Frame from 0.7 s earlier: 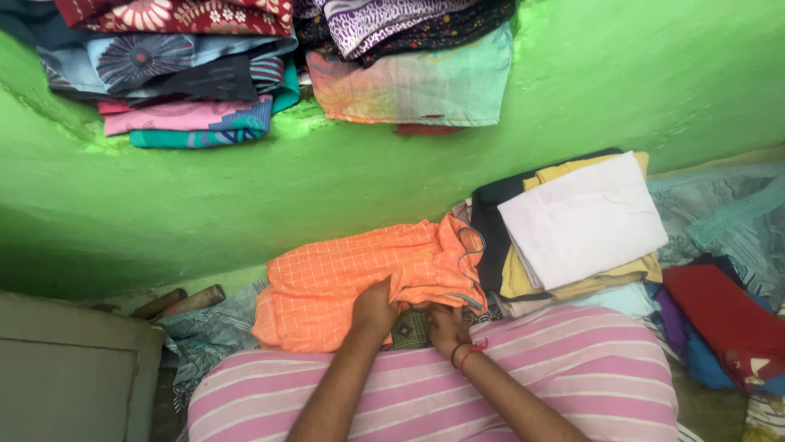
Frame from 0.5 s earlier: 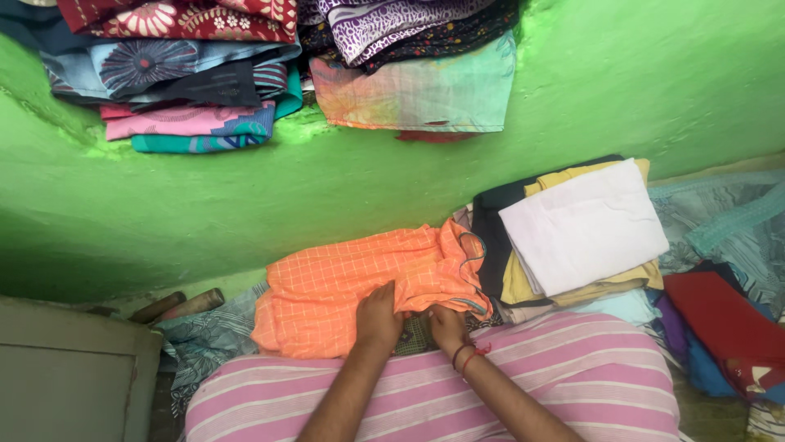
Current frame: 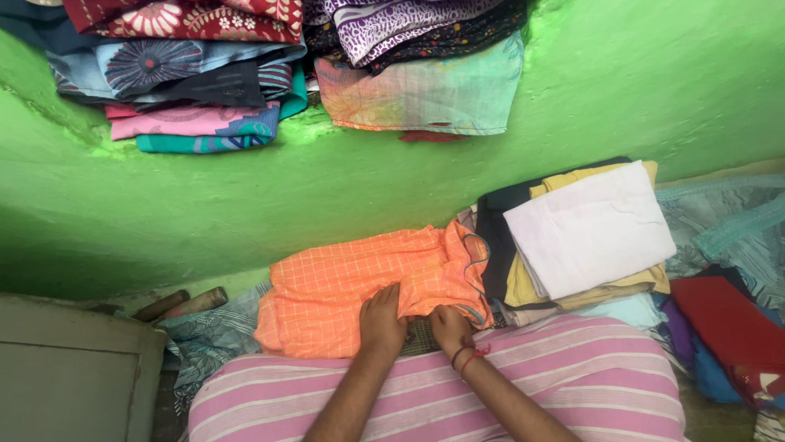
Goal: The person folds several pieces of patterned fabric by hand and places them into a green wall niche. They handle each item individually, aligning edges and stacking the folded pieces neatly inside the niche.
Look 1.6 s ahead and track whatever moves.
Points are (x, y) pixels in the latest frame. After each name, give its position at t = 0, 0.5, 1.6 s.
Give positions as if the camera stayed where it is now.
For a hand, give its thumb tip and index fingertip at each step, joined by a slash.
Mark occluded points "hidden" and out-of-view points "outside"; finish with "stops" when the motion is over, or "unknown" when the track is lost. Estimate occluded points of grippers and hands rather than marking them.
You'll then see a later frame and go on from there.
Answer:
left hand: (404, 318)/(395, 283) (416, 318)/(389, 277) (382, 324)/(374, 292)
right hand: (434, 311)/(435, 317) (428, 315)/(427, 323) (385, 318)/(382, 316)

